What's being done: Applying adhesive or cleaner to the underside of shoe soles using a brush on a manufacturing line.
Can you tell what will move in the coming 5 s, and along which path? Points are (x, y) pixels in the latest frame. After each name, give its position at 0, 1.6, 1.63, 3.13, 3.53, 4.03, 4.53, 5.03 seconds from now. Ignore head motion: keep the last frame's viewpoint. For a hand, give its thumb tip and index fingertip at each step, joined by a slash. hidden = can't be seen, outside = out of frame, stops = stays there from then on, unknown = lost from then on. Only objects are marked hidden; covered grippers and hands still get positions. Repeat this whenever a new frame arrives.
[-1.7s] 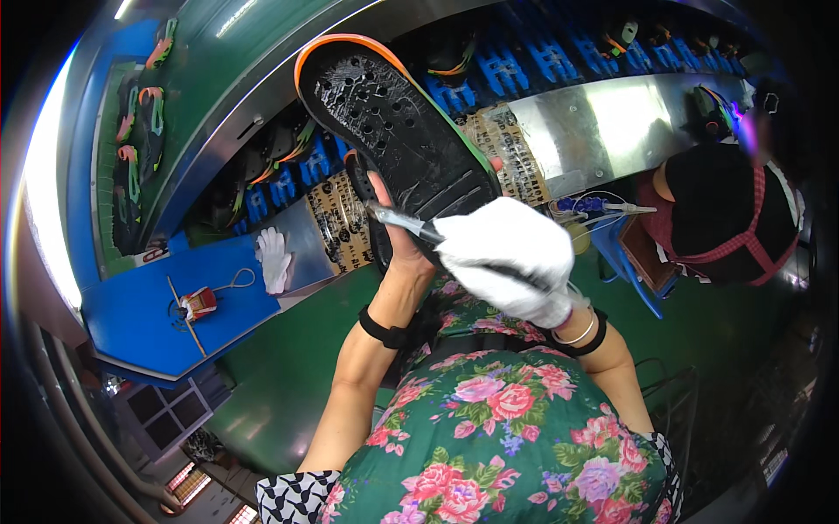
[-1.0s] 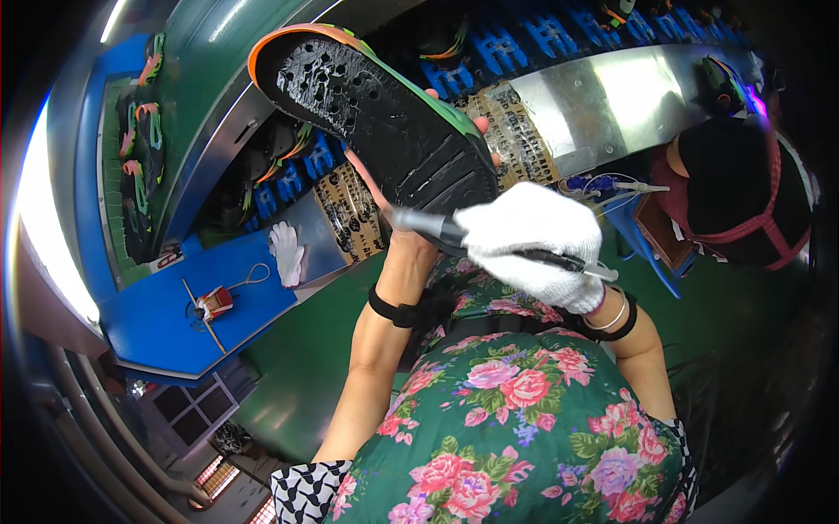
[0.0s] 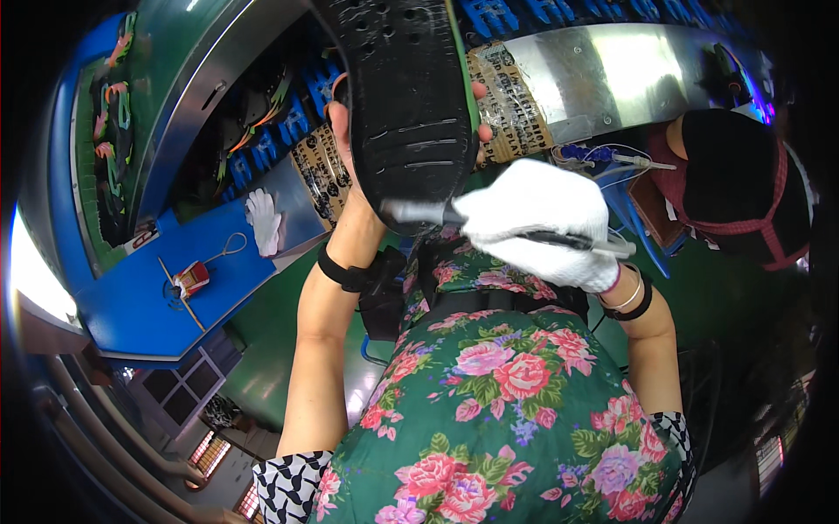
glue brush with feed tube: (456, 215) (510, 76) (484, 107) (513, 153) (522, 162) (541, 162) (561, 161) (545, 159)
black shoe sole with orange and green trim: (406, 92) (453, 126) (442, 122) (111, 133) (104, 116) stops
black shoe sole with orange and green trim: hidden hidden hidden hidden hidden hidden outside (374, 94)
left hand: (316, 100)/(456, 64) (387, 116)/(471, 119) (378, 117)/(461, 114) (123, 154)/(152, 82) (125, 146)/(164, 99) unknown
right hand: (484, 242)/(479, 232) (522, 134)/(508, 113) (501, 164)/(482, 147) (531, 154)/(521, 138) (539, 163)/(530, 149) (561, 167)/(552, 150) (578, 165)/(576, 154) (566, 174)/(569, 142)

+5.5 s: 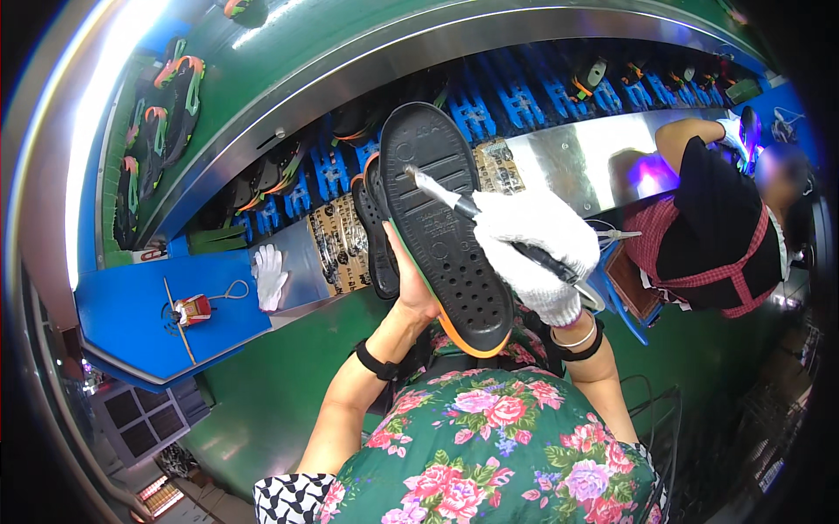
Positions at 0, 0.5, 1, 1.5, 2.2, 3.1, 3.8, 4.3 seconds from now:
glue brush with feed tube: (468, 208) (443, 202) (454, 192) (439, 204) (441, 237) (455, 247) (461, 253) (455, 263)
black shoe sole with orange and green trim: (443, 225) (458, 215) hidden hidden (424, 201) (401, 189) (385, 176) (374, 169)
left hand: (380, 225)/(446, 199) (397, 234)/(470, 211) unknown
right hand: (501, 248)/(496, 227) (491, 218)/(480, 190) (462, 251)/(448, 222) (454, 258)/(442, 236) (461, 281)/(446, 262) (475, 285)/(467, 266) (477, 284)/(477, 272) (476, 289)/(475, 277)

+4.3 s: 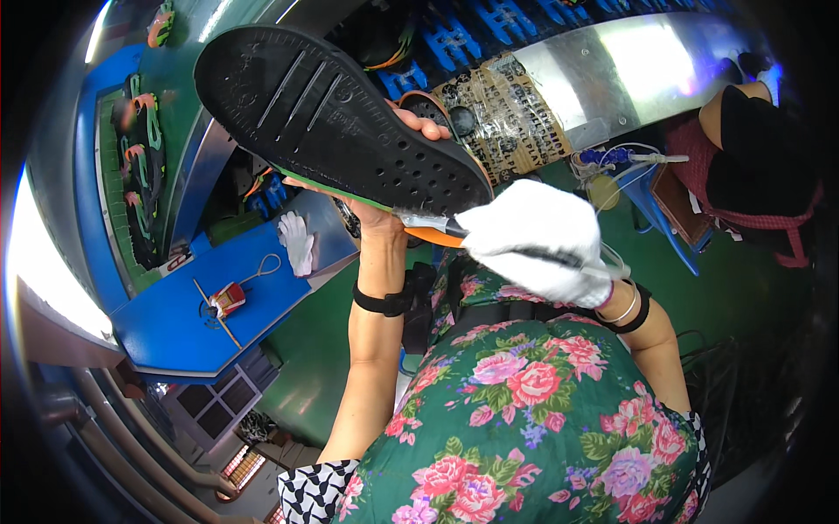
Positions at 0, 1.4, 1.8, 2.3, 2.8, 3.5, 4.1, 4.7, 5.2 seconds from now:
glue brush with feed tube: (455, 225) (462, 229) (458, 225) (463, 236) (476, 219) (466, 230) (453, 258) (450, 270) (470, 245)
black shoe sole with orange and green trim: (343, 128) (313, 114) (318, 117) (307, 130) (307, 132) (377, 128) (427, 119) (480, 147) (463, 140)
left hand: (286, 195)/(388, 107) (313, 156)/(398, 103) (299, 183)/(397, 96) (290, 184)/(391, 107) (295, 170)/(393, 107) (327, 132)/(428, 109) (324, 101)/(457, 88) (433, 92)/(484, 132) (404, 98)/(482, 124)
right hand: (486, 252)/(480, 241) (490, 266)/(474, 257) (485, 273)/(461, 267) (493, 275)/(470, 269) (499, 254)/(483, 245) (495, 276)/(478, 265) (489, 282)/(471, 271) (493, 287)/(465, 282) (495, 243)/(484, 230)

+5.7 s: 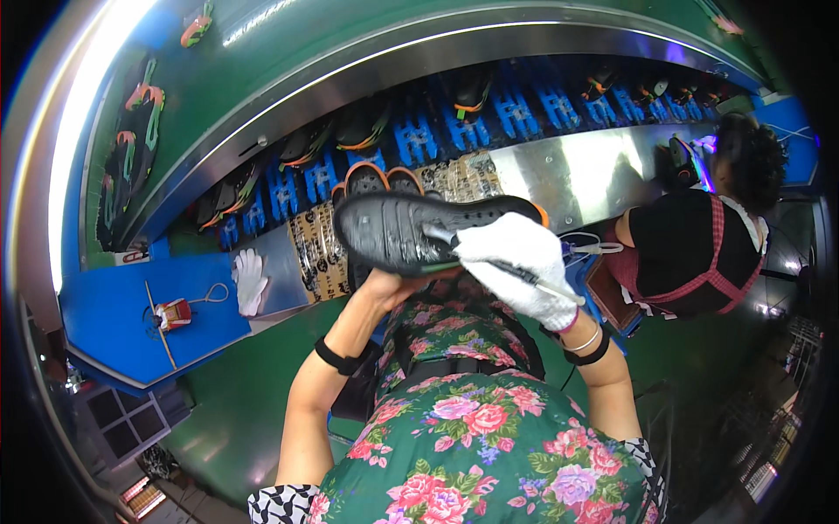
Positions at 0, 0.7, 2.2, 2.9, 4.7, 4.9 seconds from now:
glue brush with feed tube: (459, 241) (452, 222) (418, 229) (422, 280) (432, 324) (434, 303)
black shoe sole with orange and green trim: (435, 233) (425, 216) (409, 167) (412, 173) (477, 219) (477, 216)
left hand: (408, 234)/(438, 227) (378, 240)/(436, 220) (356, 200)/(454, 166) (341, 191)/(434, 149) (409, 194)/(442, 200) (416, 196)/(446, 204)
right hand: (474, 264)/(469, 252) (472, 266)/(462, 246) (441, 268)/(436, 250) (447, 304)/(440, 291) (463, 343)/(442, 332) (461, 340)/(441, 330)

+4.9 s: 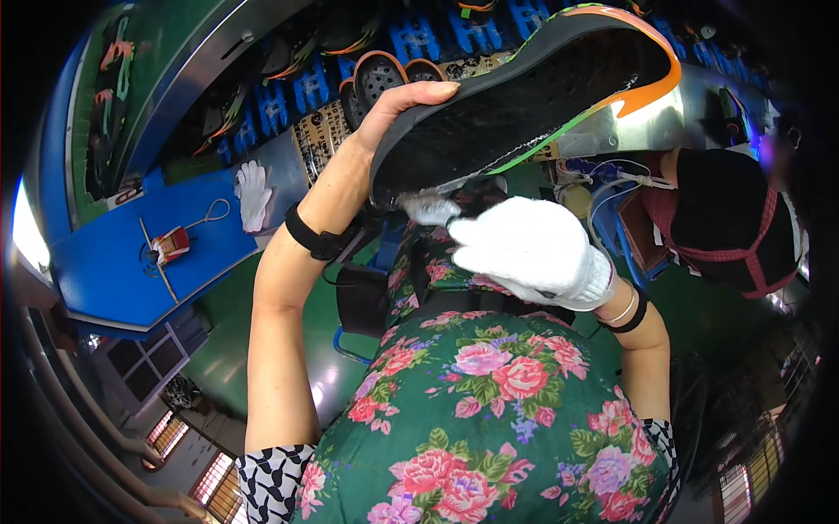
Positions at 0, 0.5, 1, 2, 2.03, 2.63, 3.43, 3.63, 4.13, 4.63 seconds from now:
glue brush with feed tube: (456, 219) (463, 222) (480, 109) (528, 152) (530, 150) (578, 182) (561, 184) (586, 182) (535, 109) (537, 122)
black shoe sole with orange and green trim: (522, 111) (477, 84) (440, 108) hidden hidden hidden (128, 44) stops
black shoe sole with orange and green trim: hidden hidden hidden hidden hidden hidden (354, 69) (450, 110) (466, 145) (485, 155)
left hand: (437, 83)/(477, 95) (391, 77)/(462, 85) (380, 104)/(456, 104) outside outside unknown
right hand: (488, 268)/(464, 255) (488, 226)/(485, 212) (504, 167)/(484, 150) (542, 160)/(539, 143) (547, 159)/(543, 143) (589, 192)/(592, 178) (582, 199)/(570, 172) (604, 208)/(606, 175) (551, 174)/(559, 151) (536, 188)/(542, 168)

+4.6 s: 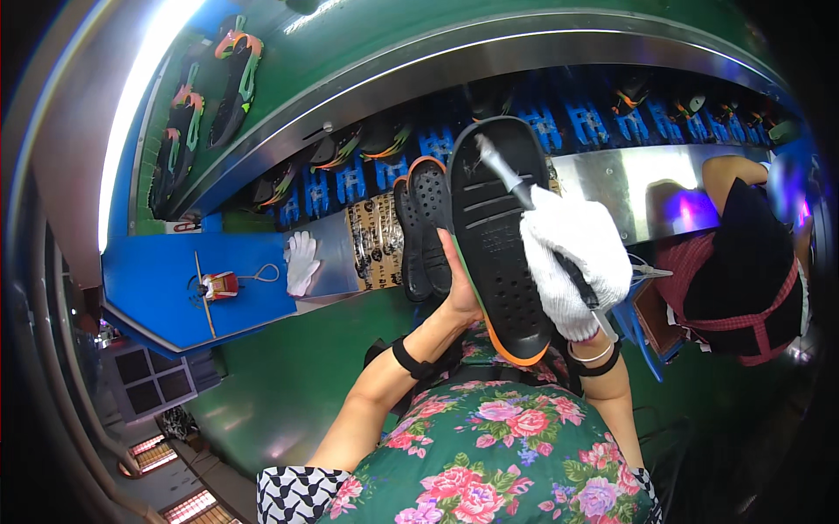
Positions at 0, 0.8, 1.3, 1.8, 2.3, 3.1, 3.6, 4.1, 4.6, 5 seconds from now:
glue brush with feed tube: (523, 194) (482, 227) (491, 238) (475, 269) (493, 271) (499, 283) (499, 285) (510, 280) (504, 279) (516, 279)
black shoe sole with orange and green trim: (501, 238) (468, 207) (462, 211) (460, 191) (446, 187) (430, 176) (417, 167) (410, 156) (431, 152) (430, 152)
left hand: (429, 231)/(506, 209) (423, 225)/(467, 204) (404, 219)/(503, 205) (391, 214)/(509, 220) (412, 207)/(489, 195) (409, 198)/(478, 187) (412, 187)/(474, 179) (405, 176)/(473, 165) (388, 189)/(488, 155) (410, 176)/(486, 162)
right hand: (528, 244)/(526, 223) (490, 279)/(481, 256) (509, 280)/(499, 258) (491, 301)/(483, 292) (507, 309)/(502, 290) (515, 308)/(514, 294) (515, 314)/(513, 301) (524, 309)/(526, 291) (515, 321)/(508, 305) (524, 317)/(520, 304)

